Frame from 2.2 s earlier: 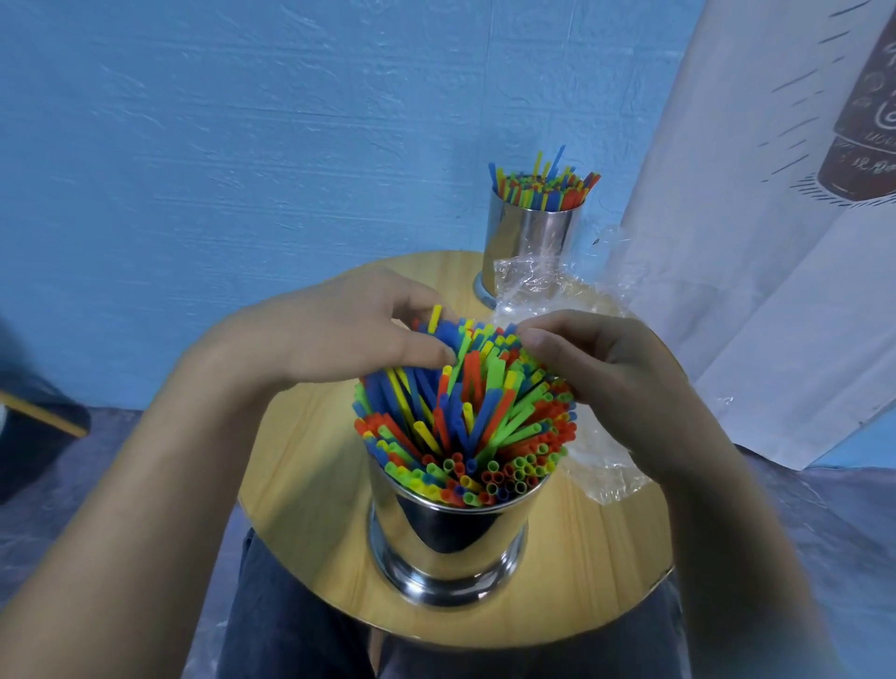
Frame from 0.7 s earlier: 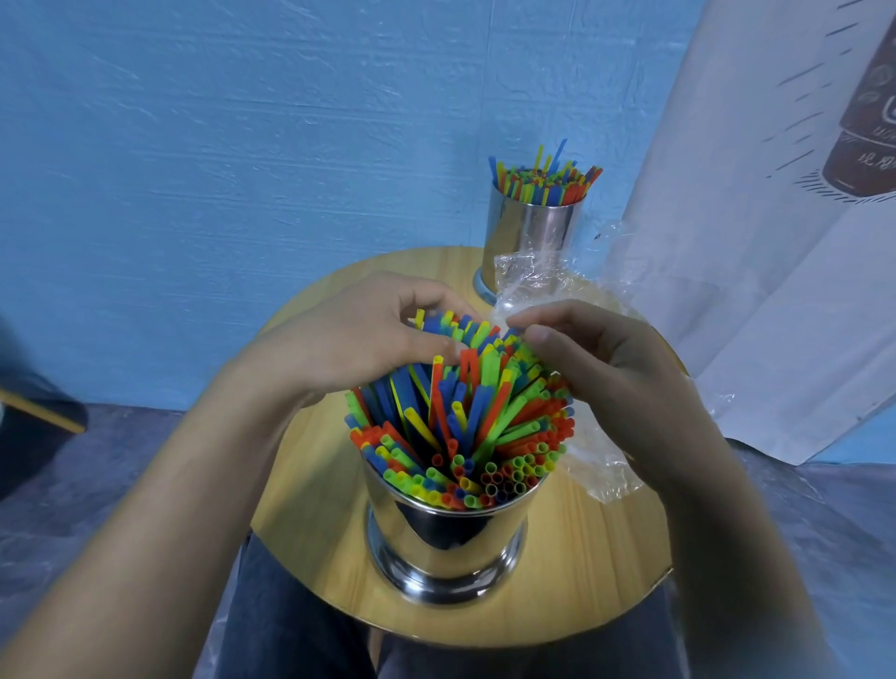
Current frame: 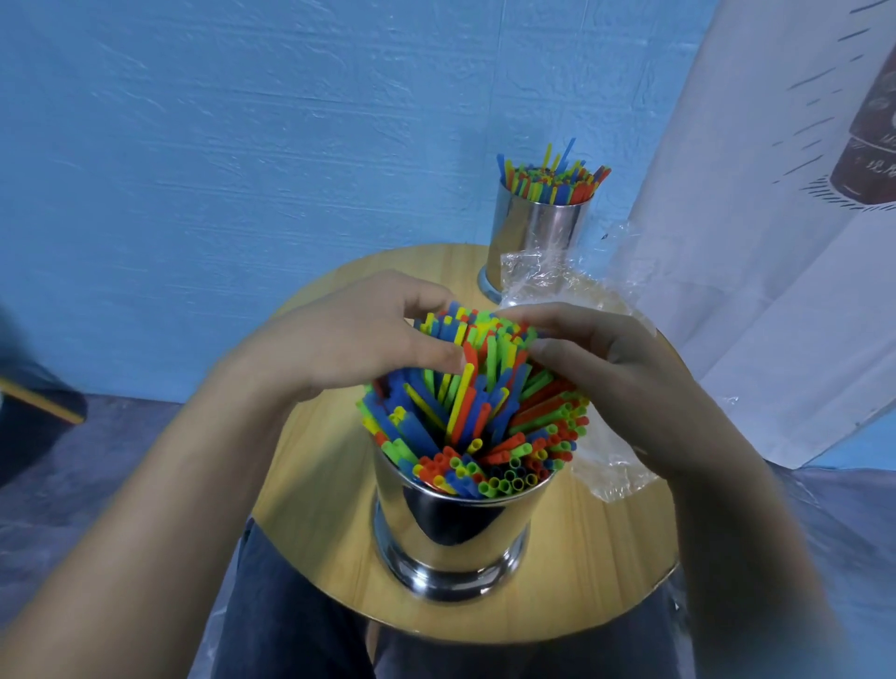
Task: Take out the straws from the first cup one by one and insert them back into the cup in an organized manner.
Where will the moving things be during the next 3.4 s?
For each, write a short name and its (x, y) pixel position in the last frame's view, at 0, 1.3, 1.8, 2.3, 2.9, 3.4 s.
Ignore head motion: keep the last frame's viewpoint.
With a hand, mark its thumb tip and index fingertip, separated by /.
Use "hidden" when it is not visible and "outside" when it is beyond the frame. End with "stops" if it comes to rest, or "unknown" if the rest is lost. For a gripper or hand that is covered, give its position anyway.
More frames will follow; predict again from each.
bunch of colorful straws: (473, 403) (474, 399) (478, 379) (475, 397) (469, 397) (468, 396)
left hand: (461, 358)/(473, 351) (478, 371)/(489, 345) (467, 340)/(460, 315) (485, 372)/(496, 336) (473, 347)/(487, 334) (475, 348)/(480, 337)
right hand: (537, 341)/(496, 330) (520, 326)/(502, 307) (546, 353)/(522, 332) (542, 342)/(506, 340) (540, 321)/(506, 336) (527, 326)/(522, 339)

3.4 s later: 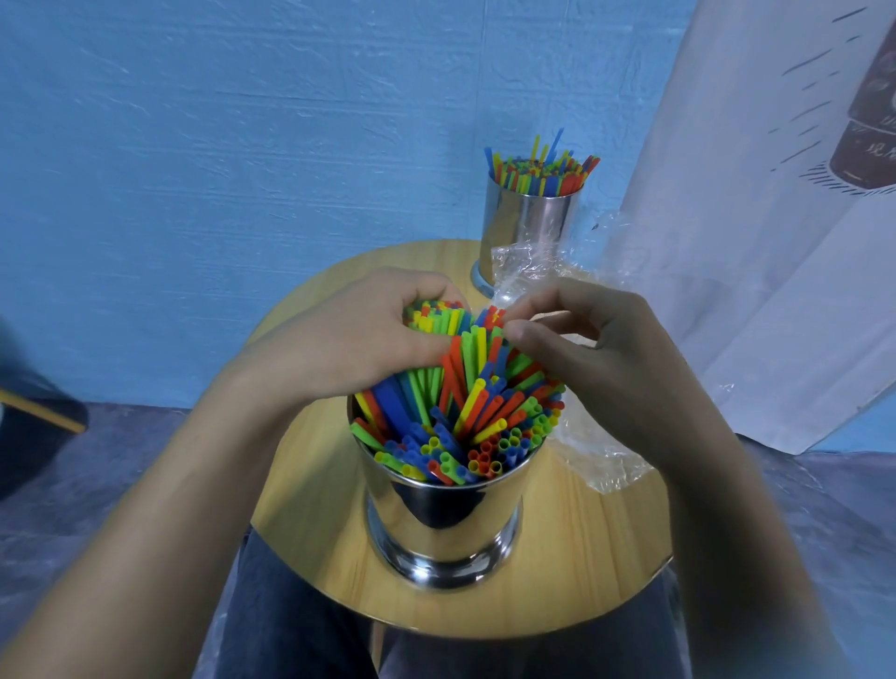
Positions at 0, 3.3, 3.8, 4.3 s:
bunch of colorful straws: (456, 392) (468, 387) (466, 409) (466, 408)
left hand: (462, 344)/(467, 332) (436, 330)/(456, 288) (493, 348)/(506, 321) (490, 331)/(490, 329)
right hand: (513, 320)/(508, 333) (636, 241)/(618, 234) (525, 325)/(526, 337) (529, 325)/(505, 328)

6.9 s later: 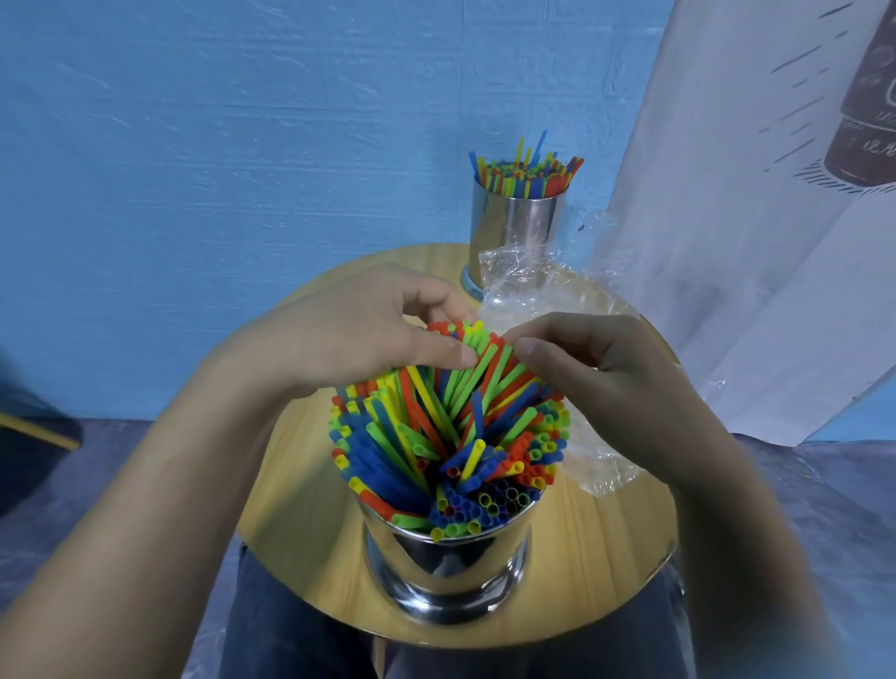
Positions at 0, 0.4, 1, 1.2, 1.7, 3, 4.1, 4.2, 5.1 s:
green straw: hidden hidden hidden hidden hidden (400, 225) (587, 286) (604, 291) hidden
left hand: (485, 356)/(483, 347) (484, 345)/(462, 341) (467, 359)/(463, 356) (461, 354)/(465, 348) (487, 353)/(468, 353) (347, 145)/(311, 92) (490, 315)/(504, 307) (490, 324)/(498, 322) (490, 378)/(502, 327)
right hand: (520, 339)/(497, 359) (532, 338)/(500, 349) (527, 338)/(475, 350) (526, 343)/(482, 352) (501, 335)/(485, 352) (507, 334)/(495, 301) unknown

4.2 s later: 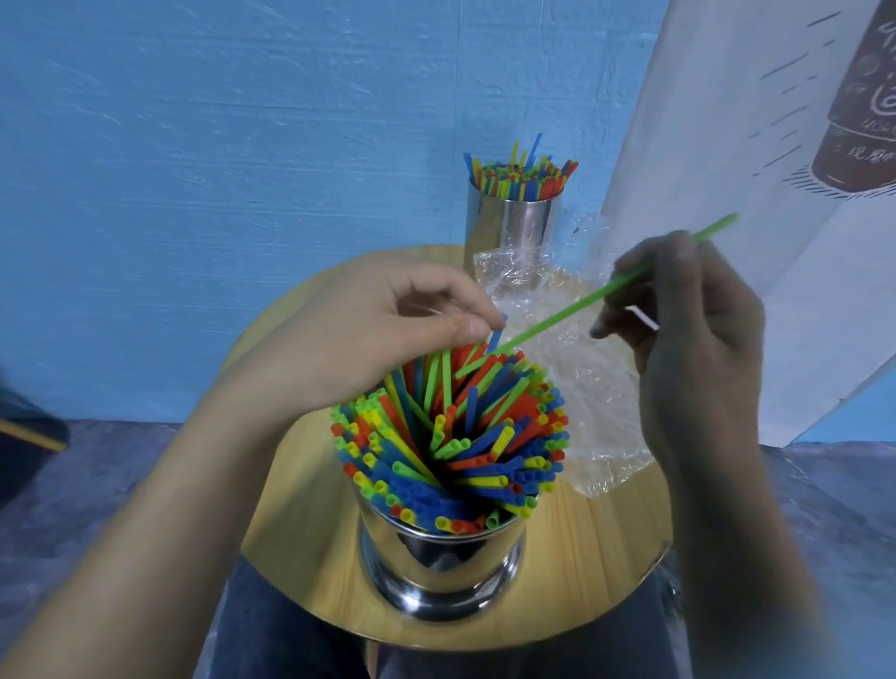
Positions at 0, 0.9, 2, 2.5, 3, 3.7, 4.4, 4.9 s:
bunch of colorful straws: (448, 434) (446, 431) (460, 422) stops
green straw: hidden hidden hidden hidden hidden (452, 281) (452, 297) (399, 253)
left hand: (485, 326)/(494, 324) (486, 379)/(497, 329) (478, 353)/(480, 352) (487, 343)/(475, 349) (495, 347)/(486, 349) (460, 230)/(457, 225) (481, 240)/(475, 221) (331, 138)/(328, 139)
right hand: (669, 243)/(622, 272) (523, 324)/(509, 330) (529, 326)/(485, 340) (511, 320)/(495, 335) (503, 325)/(501, 338) (510, 322)/(496, 324) (518, 312)/(501, 311) (514, 320)/(495, 314)

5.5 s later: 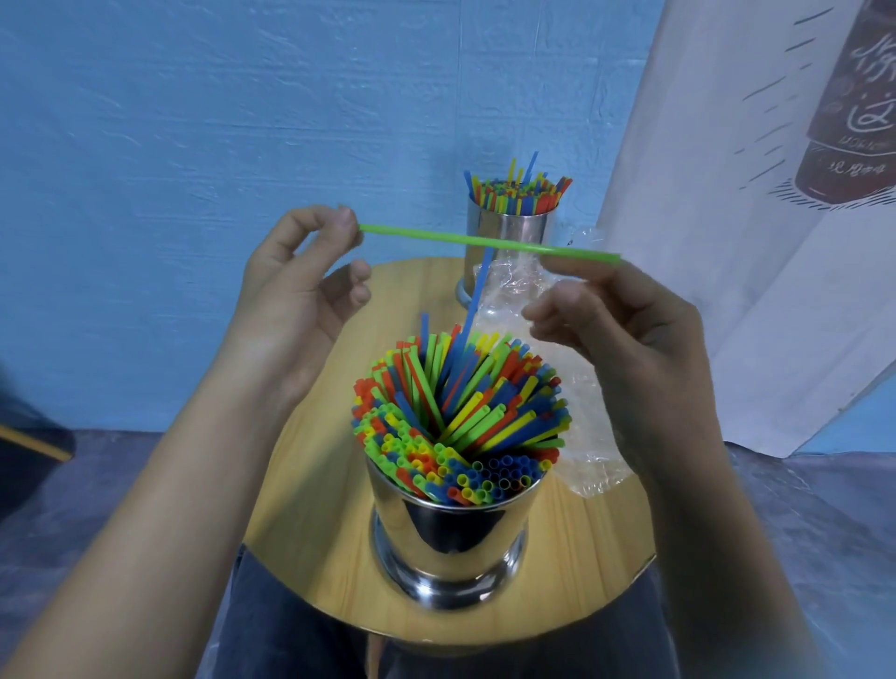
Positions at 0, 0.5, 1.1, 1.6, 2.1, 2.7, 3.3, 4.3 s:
green straw: (487, 242) (604, 283) (525, 317) hidden hidden hidden hidden hidden
left hand: (353, 215)/(342, 227) (440, 271)/(462, 215) (460, 319)/(475, 329) (463, 360)/(477, 355) (447, 373)/(454, 349) (469, 355)/(473, 347) (474, 390)/(484, 335) (471, 369)/(474, 340)
right hand: (564, 287)/(544, 271) (685, 245)/(643, 261) (543, 289)/(557, 261) (523, 313)/(503, 318) (495, 359)/(479, 338) (506, 357)/(485, 345) (513, 358)/(488, 332) (539, 345)/(503, 341)

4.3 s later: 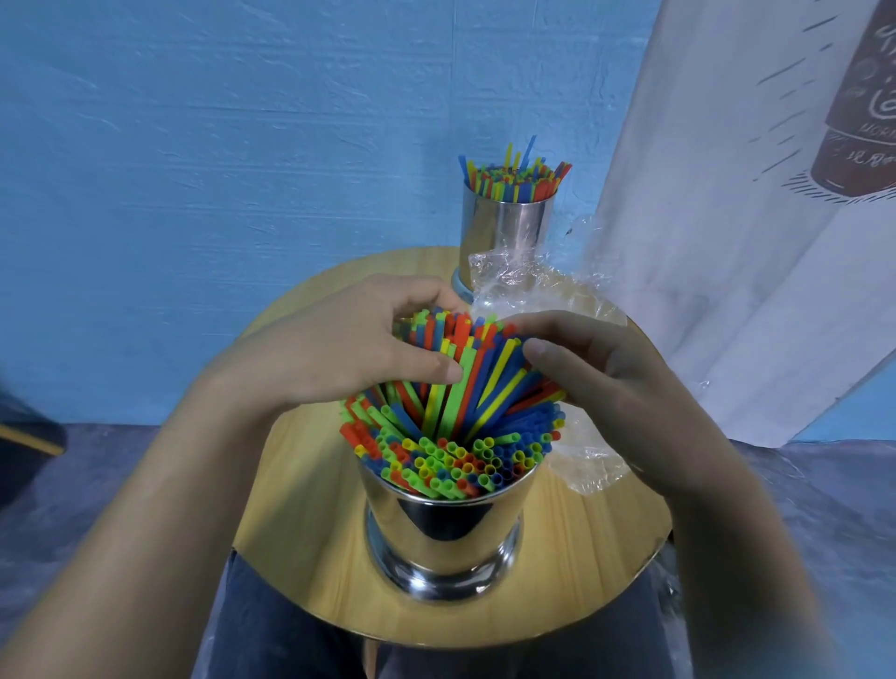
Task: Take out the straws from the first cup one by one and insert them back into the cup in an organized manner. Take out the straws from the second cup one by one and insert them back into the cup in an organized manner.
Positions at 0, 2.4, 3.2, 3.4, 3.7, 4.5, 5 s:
steel cup: (444, 528) (444, 528) (444, 528) (437, 516) (428, 496) (387, 343) (376, 271)
bunch of colorful straws: (454, 406) (456, 371) (449, 382) (446, 391) (435, 380) (381, 252) (369, 201)
left hand: (466, 366)/(469, 336) (454, 382)/(459, 329) (384, 394)/(391, 282) (371, 463)/(379, 311) (407, 487)/(387, 341) (377, 379)/(357, 383) (388, 322)/(381, 308)
right hand: (537, 341)/(499, 337) (459, 383)/(457, 318) (512, 400)/(499, 294) (509, 437)/(468, 349) (460, 481)/(463, 345) (416, 382)/(431, 363) (413, 336)/(411, 308)

